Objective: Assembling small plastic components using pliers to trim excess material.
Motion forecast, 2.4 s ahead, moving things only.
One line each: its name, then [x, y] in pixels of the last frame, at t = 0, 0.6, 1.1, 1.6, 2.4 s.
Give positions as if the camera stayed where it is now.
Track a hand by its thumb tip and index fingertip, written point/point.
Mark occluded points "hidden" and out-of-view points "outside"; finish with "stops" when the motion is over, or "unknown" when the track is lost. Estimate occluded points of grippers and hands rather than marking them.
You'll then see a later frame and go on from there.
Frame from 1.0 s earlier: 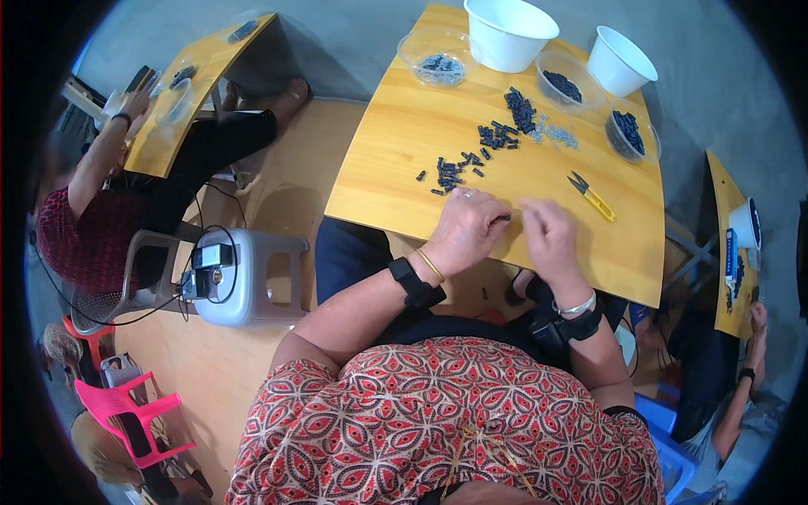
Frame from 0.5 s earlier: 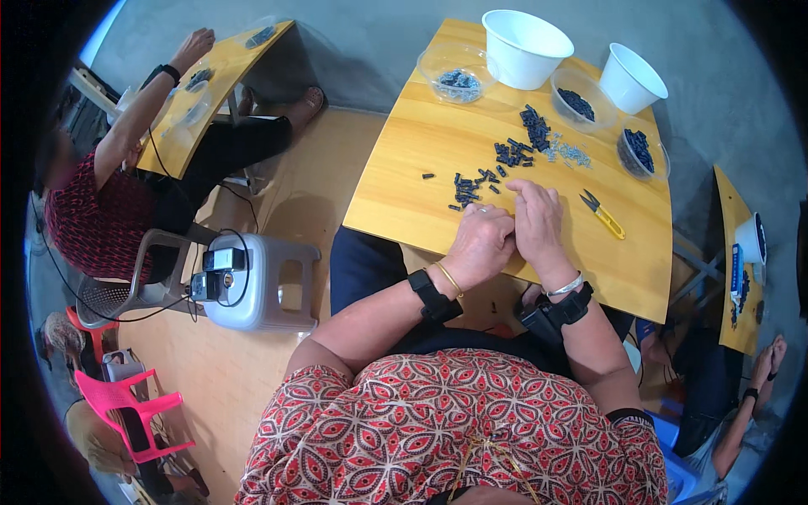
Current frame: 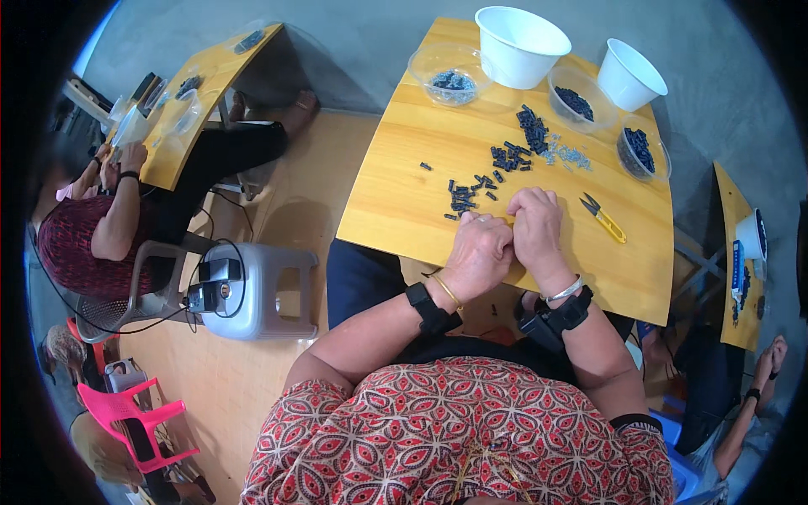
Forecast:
left hand: [504, 248]/[501, 253] [501, 246]/[500, 250] [515, 227]/[516, 236] [505, 233]/[508, 240] [452, 226]/[403, 174]
right hand: [519, 212]/[512, 212] [519, 202]/[514, 201] [533, 235]/[535, 228] [539, 231]/[533, 224] [669, 137]/[672, 128]

